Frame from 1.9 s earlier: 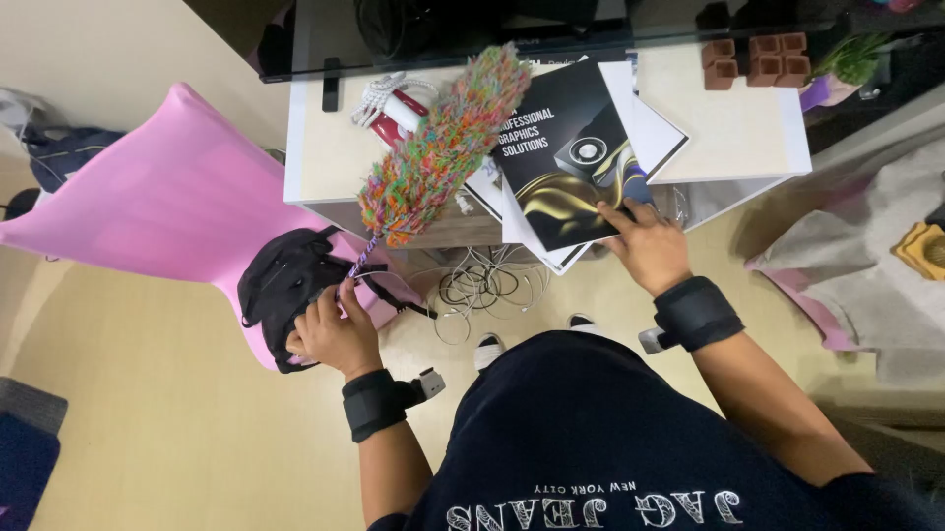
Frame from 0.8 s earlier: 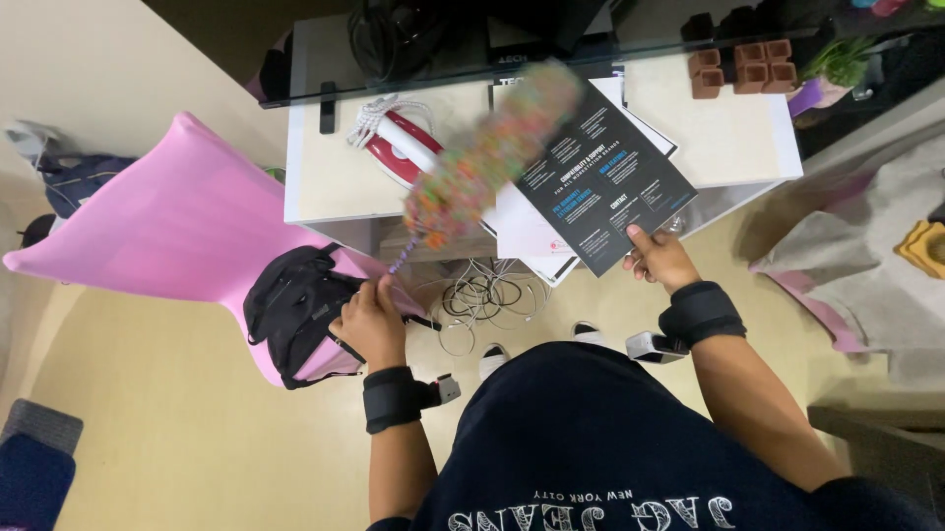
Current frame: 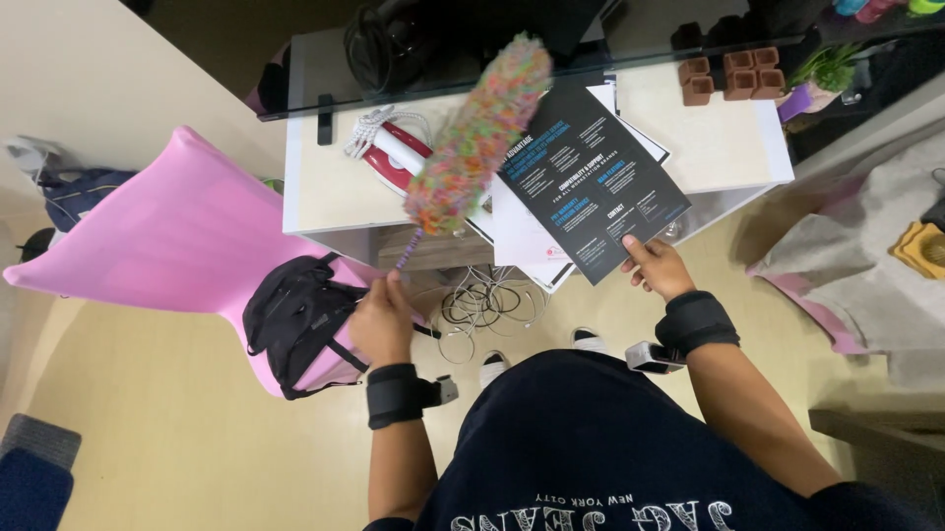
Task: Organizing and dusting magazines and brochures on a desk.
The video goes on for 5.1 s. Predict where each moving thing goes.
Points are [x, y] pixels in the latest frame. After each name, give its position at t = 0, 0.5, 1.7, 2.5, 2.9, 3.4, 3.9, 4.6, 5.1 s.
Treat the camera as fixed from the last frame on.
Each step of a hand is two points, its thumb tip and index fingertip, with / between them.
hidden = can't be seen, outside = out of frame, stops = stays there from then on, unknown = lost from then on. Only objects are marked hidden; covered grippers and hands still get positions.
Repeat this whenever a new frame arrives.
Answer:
multicolored fluffy duster: [475, 143] [552, 186] [600, 209] [498, 127] [533, 121] [624, 161] [699, 277] [577, 298] hidden
black PNY graphics brochure: [591, 180] [594, 177] [596, 179] [706, 157] [802, 224] [737, 252] [706, 236] [726, 212] [691, 191]
left hand: [393, 274]/[390, 294] [426, 278]/[415, 290] [461, 288]/[444, 302] [411, 257]/[404, 269] [436, 234]/[429, 240] [496, 257]/[490, 259] [545, 310]/[541, 311] [497, 322]/[488, 330] [517, 300]/[509, 288]
right hand: [626, 237]/[625, 251] [633, 242]/[630, 260] [633, 243]/[632, 255] [744, 239]/[729, 242] [825, 330]/[813, 349] [750, 329]/[749, 312] [711, 326]/[717, 323] [712, 302]/[713, 279] [675, 231]/[669, 210]

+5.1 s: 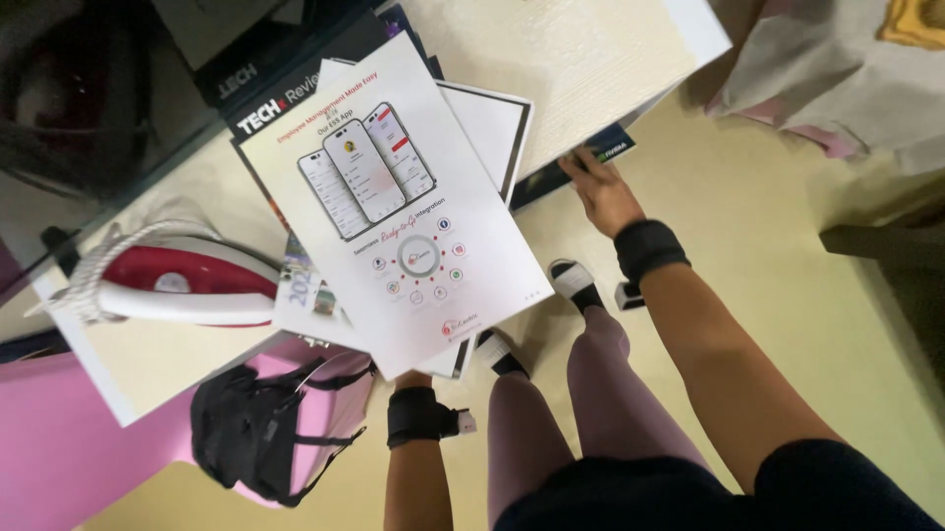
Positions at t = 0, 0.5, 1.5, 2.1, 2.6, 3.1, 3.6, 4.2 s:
multicolored fluffy duster: hidden hidden [509, 330] [473, 270] [175, 284] [154, 295] outside [387, 318]
white phone app brochure: [394, 204] [394, 204] [394, 204] [394, 204] [382, 190] [381, 198] [365, 162] [437, 136]
left hand: [433, 331]/[420, 318] [421, 330]/[407, 318] [409, 439]/[401, 444] [317, 482]/[307, 482] [232, 496]/[218, 479] [219, 508]/[199, 491] outside [275, 486]/[265, 481]
right hand: [580, 186]/[562, 161] [564, 180]/[556, 166] [645, 273]/[628, 252] [578, 281]/[586, 260] [452, 361]/[424, 293] [461, 353]/[429, 294] [470, 275]/[464, 244] [520, 222]/[535, 239]

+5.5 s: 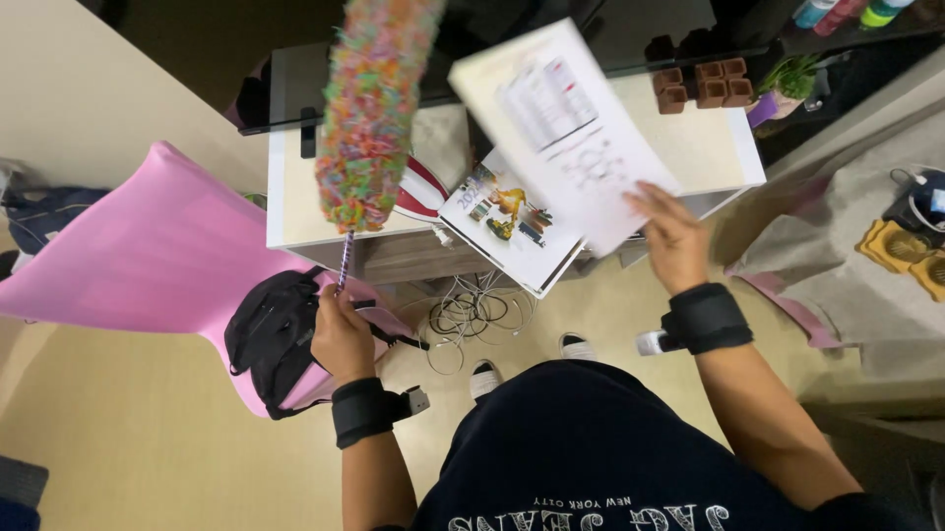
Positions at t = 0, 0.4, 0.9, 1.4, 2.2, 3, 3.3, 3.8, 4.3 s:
multicolored fluffy duster: [371, 115] [569, 224] [551, 199] [463, 150] [594, 279] [613, 307] [603, 267] hidden hidden
white phone app brochure: [564, 136] [539, 185] [548, 194] [556, 197] [706, 245] [703, 314] [662, 280] [622, 244] hidden
left hand: [346, 295]/[337, 283] [428, 300]/[423, 285] [421, 289]/[420, 276] [374, 293]/[371, 279] [433, 316]/[433, 307] [523, 333]/[519, 331] [520, 310]/[517, 306] [498, 309]/[493, 307] [518, 314]/[514, 311]
right hand: [649, 224]/[628, 195] [596, 265]/[609, 225] [602, 265]/[599, 230] [629, 233]/[662, 214] [747, 334]/[798, 333] [759, 377]/[791, 373] [705, 325]/[731, 320] [655, 231]/[677, 215] [637, 246]/[654, 236]

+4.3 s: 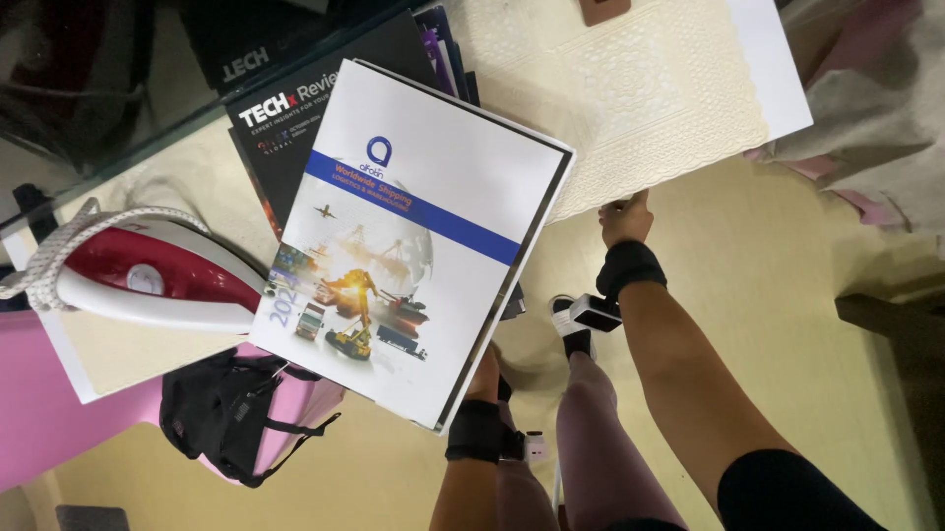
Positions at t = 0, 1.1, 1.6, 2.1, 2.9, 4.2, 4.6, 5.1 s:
multicolored fluffy duster: hidden [684, 378] [232, 327] [284, 323] [398, 461] [64, 391] [125, 367] [136, 327]
white brochure with blue stripe: [409, 243] [409, 243] [459, 236] [443, 250] [421, 238] [425, 262] [414, 230] [534, 173]
left hand: [462, 343]/[457, 337] [369, 515]/[372, 496] [227, 524]/[198, 502] [232, 489]/[217, 464] outside outside outside outside
right hand: [611, 202]/[634, 181] [513, 377]/[518, 310] [467, 380]/[447, 314] [480, 407]/[454, 349] [533, 401]/[595, 344] [389, 387]/[385, 333] [439, 370]/[439, 334] [612, 283]/[623, 262]

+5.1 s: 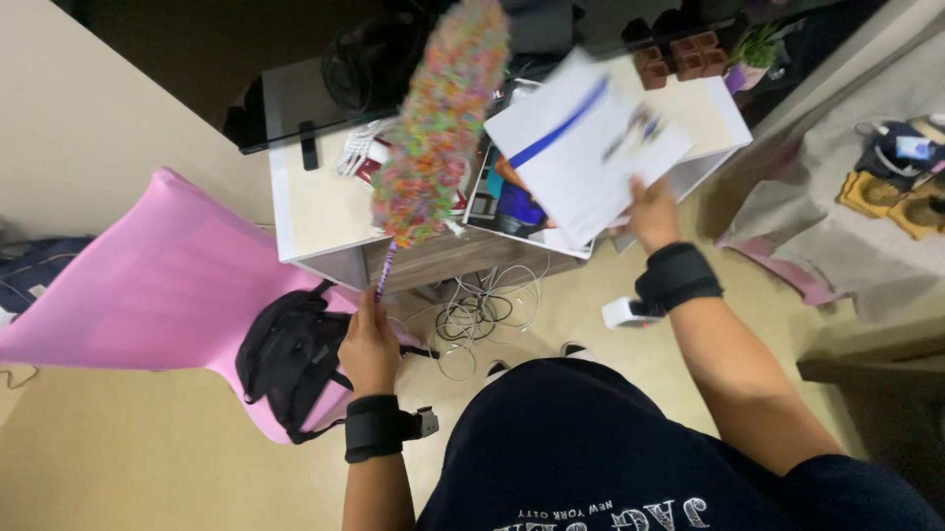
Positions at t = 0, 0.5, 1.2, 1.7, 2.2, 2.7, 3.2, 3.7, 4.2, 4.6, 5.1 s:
multicolored fluffy duster: [437, 130] [506, 160] [400, 185] [392, 161] [490, 190] [543, 206] [598, 286] [558, 284] [475, 270] [473, 275] [470, 282]
white brochure with blue stripe: [588, 148] [570, 171] [572, 126] [528, 181] [529, 178] [550, 188] [701, 217] [679, 262] [617, 210] hidden hidden
left hand: [379, 308]/[372, 287] [436, 299]/[430, 281] [400, 356]/[386, 339] [401, 344]/[388, 334] [435, 344]/[427, 329] [450, 348]/[448, 334] [446, 338]/[446, 329] [440, 335]/[440, 326] [445, 312]/[440, 305] [458, 308]/[454, 302] [451, 328]/[449, 329]
right hand: [632, 179]/[635, 184] [619, 215]/[616, 241] [635, 159]/[621, 163] [619, 234]/[569, 209] [587, 206]/[597, 207] [607, 220]/[617, 214] [728, 285]/[745, 271] [692, 315]/[713, 305] [608, 235]/[622, 226] [589, 213]/[603, 208] [575, 230]/[576, 230]

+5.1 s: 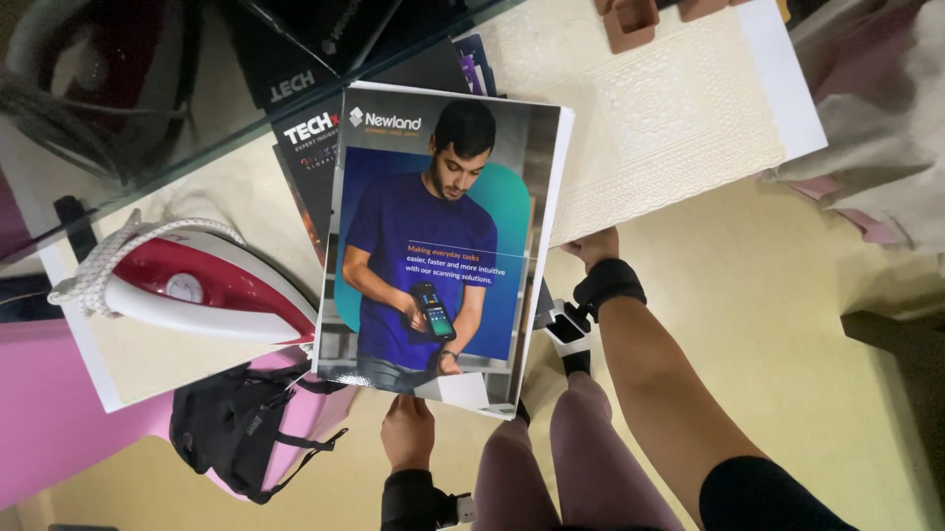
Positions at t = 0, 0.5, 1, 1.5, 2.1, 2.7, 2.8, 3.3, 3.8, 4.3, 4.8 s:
multicolored fluffy duster: [428, 354] [427, 360] [527, 454] [421, 381] [436, 408] [446, 360] [350, 317] [301, 311] [34, 437] [575, 357] [574, 356]
blue-green Newland brochure: [440, 248] [440, 248] [440, 248] [440, 248] [470, 239] [443, 263] [461, 284] [461, 322] [449, 210] [479, 234] [478, 225]
left hand: [419, 396]/[416, 395] [401, 432]/[396, 419] outside outside outside/[290, 516] [313, 505]/[309, 480] [293, 498]/[287, 473] [313, 521]/[292, 499] outside outside/[406, 530] outside/[415, 518]
right hand: [574, 215]/[576, 210] [598, 278]/[593, 267] [713, 334]/[720, 309] [602, 398]/[626, 379] [527, 339]/[519, 314] [579, 341]/[539, 320] [588, 341]/[547, 322] [553, 394]/[517, 340] [597, 351]/[601, 274] [616, 275]/[612, 264] [609, 266]/[605, 248]

